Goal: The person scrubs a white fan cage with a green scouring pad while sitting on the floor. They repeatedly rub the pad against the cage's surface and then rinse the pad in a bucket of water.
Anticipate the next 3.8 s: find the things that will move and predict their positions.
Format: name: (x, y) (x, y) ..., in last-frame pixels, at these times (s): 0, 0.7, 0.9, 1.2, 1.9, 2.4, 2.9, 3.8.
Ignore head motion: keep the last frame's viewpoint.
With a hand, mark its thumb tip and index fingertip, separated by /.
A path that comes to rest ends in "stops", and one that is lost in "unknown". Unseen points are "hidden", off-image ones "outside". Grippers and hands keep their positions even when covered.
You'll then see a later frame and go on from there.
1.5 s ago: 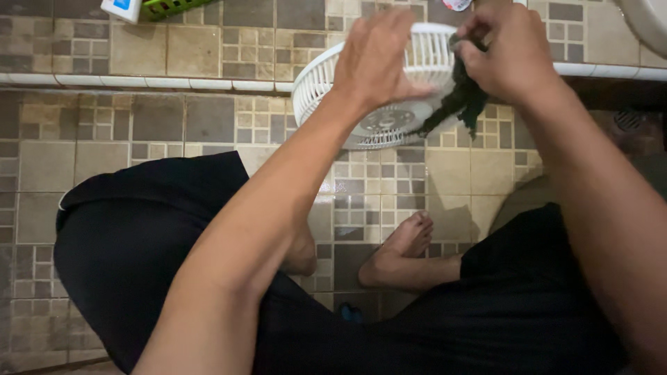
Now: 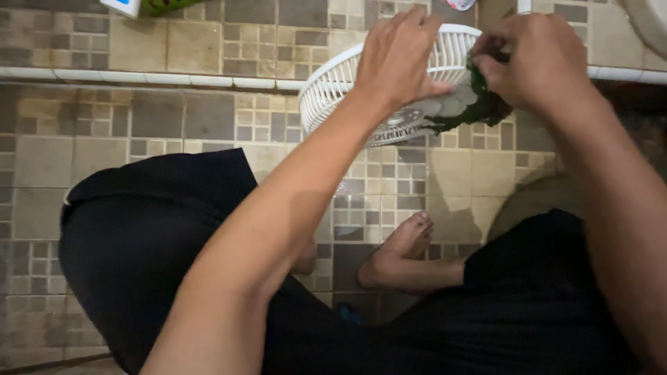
white fan cage: (391, 89) (406, 85) (416, 83) (420, 76) (420, 70) (369, 48) (366, 53) (360, 77)
green scouring pad: (479, 102) (490, 98) (491, 79) (494, 80) (499, 68) (462, 17) outside (383, 8)
left hand: (448, 90)/(433, 23) (449, 86)/(451, 11) (429, 78)/(423, 30) (434, 77)/(429, 15) (431, 69)/(419, 19) (356, 11)/(330, 10) (293, 7)/(310, 33) (282, 51)/(297, 80)
right hand: (484, 60)/(481, 46) (492, 60)/(494, 50) (498, 42)/(501, 35) (504, 36)/(508, 29) (520, 20)/(525, 13) outside outside outside

